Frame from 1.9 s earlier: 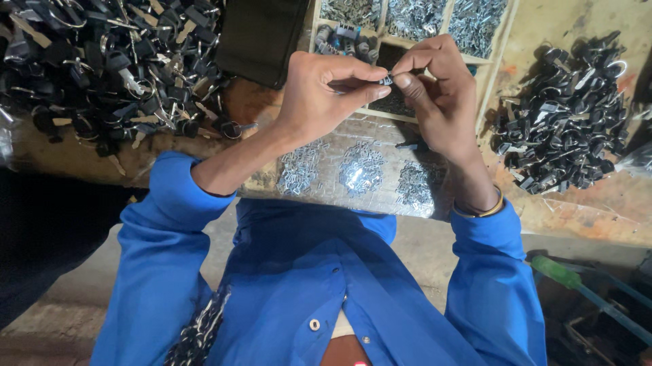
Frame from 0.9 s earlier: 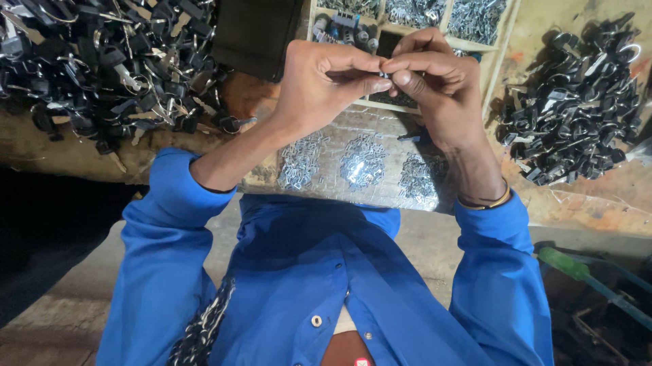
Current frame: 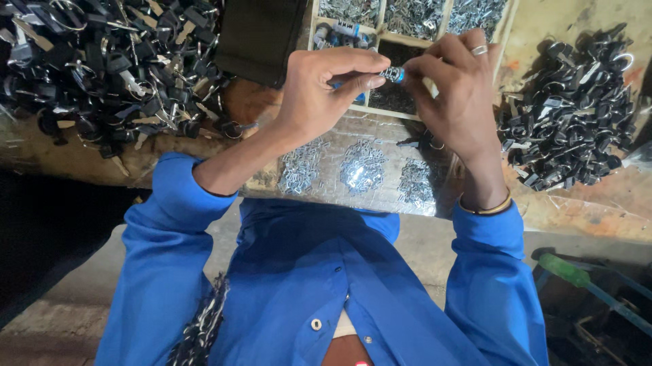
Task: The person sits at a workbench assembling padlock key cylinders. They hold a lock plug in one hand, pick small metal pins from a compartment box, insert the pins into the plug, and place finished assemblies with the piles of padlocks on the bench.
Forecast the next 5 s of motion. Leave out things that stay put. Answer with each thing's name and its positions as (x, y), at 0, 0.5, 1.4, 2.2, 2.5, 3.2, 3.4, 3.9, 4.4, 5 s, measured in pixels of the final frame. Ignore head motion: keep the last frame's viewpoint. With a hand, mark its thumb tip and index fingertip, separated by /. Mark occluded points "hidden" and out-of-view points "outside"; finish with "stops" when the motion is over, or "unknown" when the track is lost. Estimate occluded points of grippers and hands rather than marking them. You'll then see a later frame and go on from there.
left hand: (376, 77)/(383, 61) (377, 79)/(385, 63) (376, 81)/(378, 70) (371, 78)/(377, 70) (373, 80)/(378, 72) (375, 84)/(379, 73) (375, 87)/(382, 78) (374, 87)/(381, 77) (376, 84)/(379, 73) (375, 84)/(379, 72)
right hand: (413, 79)/(415, 75) (405, 73)/(407, 65) (398, 71)/(402, 67) (412, 67)/(414, 62) (404, 73)/(408, 67) (395, 83)/(394, 70) (393, 86)/(398, 72) (392, 89)/(400, 78) (398, 85)/(397, 70) (420, 82)/(399, 61)

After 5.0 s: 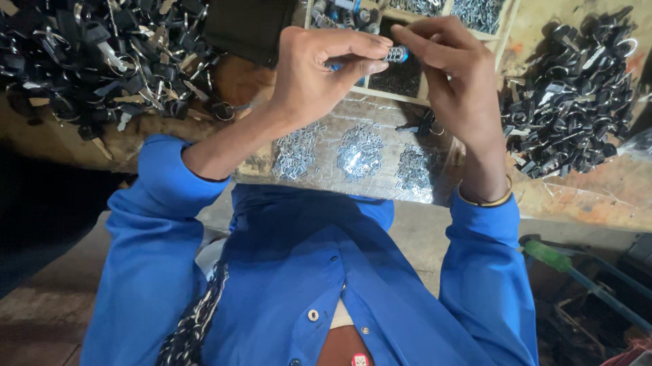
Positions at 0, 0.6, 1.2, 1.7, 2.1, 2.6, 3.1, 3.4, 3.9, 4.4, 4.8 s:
metal lock plug with blue end: (395, 55) (391, 74) (330, 204) (342, 202) (343, 201) (336, 202) (334, 198) (335, 199) (336, 199) (341, 210) (338, 206)
left hand: (378, 60)/(383, 47) (372, 86)/(369, 70) (323, 211)/(322, 199) (336, 212)/(335, 198) (332, 213)/(336, 205) (329, 212)/(329, 198) (327, 210)/(326, 196) (328, 209)/(327, 197) (328, 210)/(326, 198) (332, 218)/(332, 212) (330, 217)/(330, 205)
right hand: (425, 60)/(405, 35) (416, 157)/(423, 151) (367, 211)/(378, 199) (360, 212)/(361, 206) (351, 215)/(356, 208) (382, 212)/(384, 208) (373, 208)/(383, 198) (375, 210)/(379, 207) (361, 212)/(366, 212) (346, 221)/(357, 217) (354, 217)/(352, 209)

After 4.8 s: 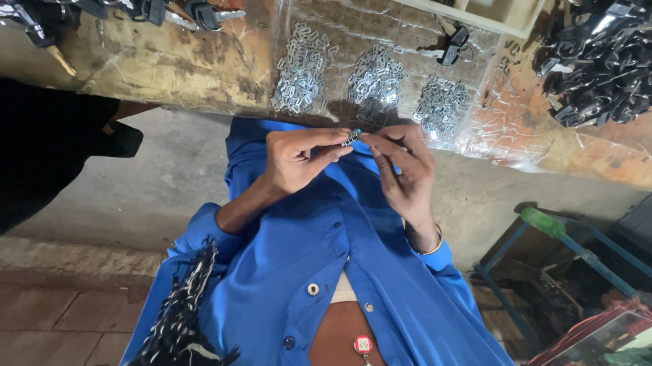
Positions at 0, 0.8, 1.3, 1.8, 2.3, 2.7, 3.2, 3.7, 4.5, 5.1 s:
metal lock plug with blue end: (350, 137) (335, 130) (349, 130) (355, 139) (350, 131) stops
left hand: (340, 150)/(342, 134) (326, 143)/(326, 128) (339, 143)/(340, 127) (344, 148)/(346, 137) (340, 144)/(340, 129) (342, 144)/(340, 129) (340, 143)/(343, 129) (335, 142)/(333, 128) (330, 140)/(333, 125) (326, 145)/(335, 134)
right hand: (370, 147)/(369, 135) (356, 143)/(360, 128) (365, 141)/(368, 132) (376, 146)/(379, 135) (390, 148)/(417, 126) (393, 153)/(398, 147) (356, 143)/(372, 139) (388, 145)/(392, 138) (354, 143)/(375, 109) (352, 149)/(359, 127)

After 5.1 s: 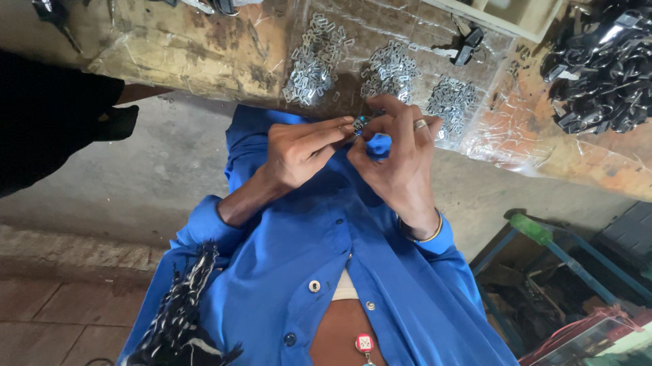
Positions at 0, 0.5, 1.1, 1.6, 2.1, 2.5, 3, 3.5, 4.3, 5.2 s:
metal lock plug with blue end: (359, 125) (357, 124) (334, 115) (353, 121) (358, 124) (366, 132) (368, 124) (423, 211) hidden hidden
black-headed keys on a ring: (465, 46) (465, 46) (465, 46) (465, 46) (465, 46) (471, 49) (407, 123) hidden hidden hidden
black-headed keys on a ring: hidden hidden hidden hidden hidden hidden hidden hidden (593, 104) (465, 55)
left hand: (334, 140)/(345, 128) (331, 140)/(343, 128) (324, 129)/(320, 113) (345, 134)/(341, 116) (345, 137)/(349, 128) (363, 137)/(371, 121) (363, 125)/(370, 109) (363, 185)/(365, 159) (406, 11)/outside outside
right hand: (362, 144)/(372, 121) (356, 139)/(365, 116) (376, 128)/(383, 125) (373, 129)/(377, 129) (352, 139)/(373, 116) (446, 73)/(464, 58) (412, 130)/(424, 110) (479, 112)/(485, 92) (611, 91)/(634, 93) (466, 68)/(482, 45)

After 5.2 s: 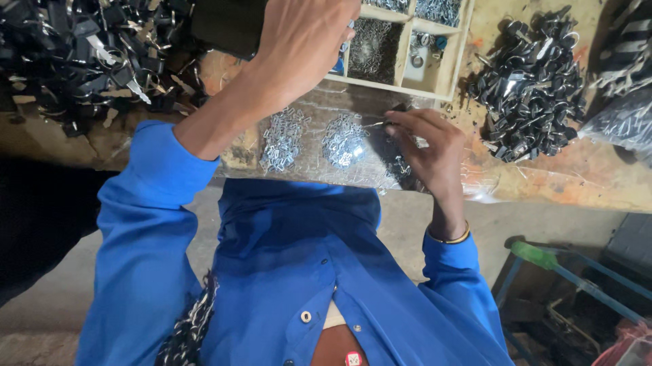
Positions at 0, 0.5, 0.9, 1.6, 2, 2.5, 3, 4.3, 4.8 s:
metal lock plug with blue end: hidden (350, 27) (379, 40) (386, 1) (382, 12) (381, 9) (376, 16) (376, 24) (372, 24)
left hand: (345, 27)/(344, 17) (354, 37)/(348, 25) (370, 50)/(375, 26) (375, 11)/outside (375, 23)/(379, 1) (374, 21)/outside (374, 21)/(375, 9) (375, 28)/(374, 13) (371, 30)/(368, 14)
right hand: (390, 130)/(394, 115) (398, 114)/(407, 109) (396, 64)/(404, 51) (397, 27)/(405, 18) (401, 7)/(397, 9) (398, 7)/(392, 2) (389, 13)/(383, 5) (388, 24)/(382, 19) (378, 27)/(377, 19)

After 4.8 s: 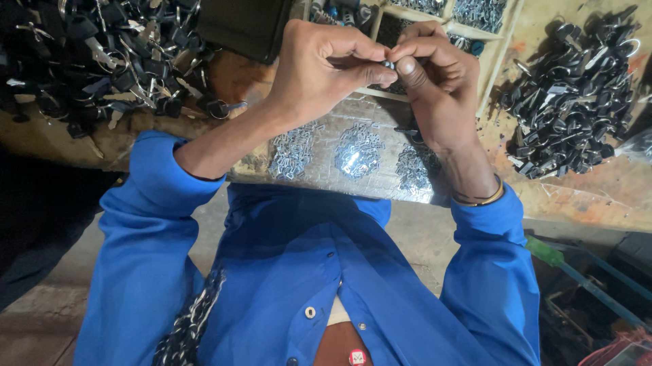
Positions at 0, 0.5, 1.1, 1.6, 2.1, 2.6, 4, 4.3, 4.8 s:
metal lock plug with blue end: (389, 65) (392, 65) (398, 64) (404, 58) (404, 58) (393, 61) hidden (317, 159) (296, 217)
right hand: (396, 67)/(395, 59) (398, 70)/(410, 54) (415, 63)/(406, 52) (417, 58)/(414, 42) (424, 50)/(430, 46) (407, 62)/(408, 55) (413, 171)/(421, 163) (311, 224)/(325, 201) (326, 230)/(327, 226)

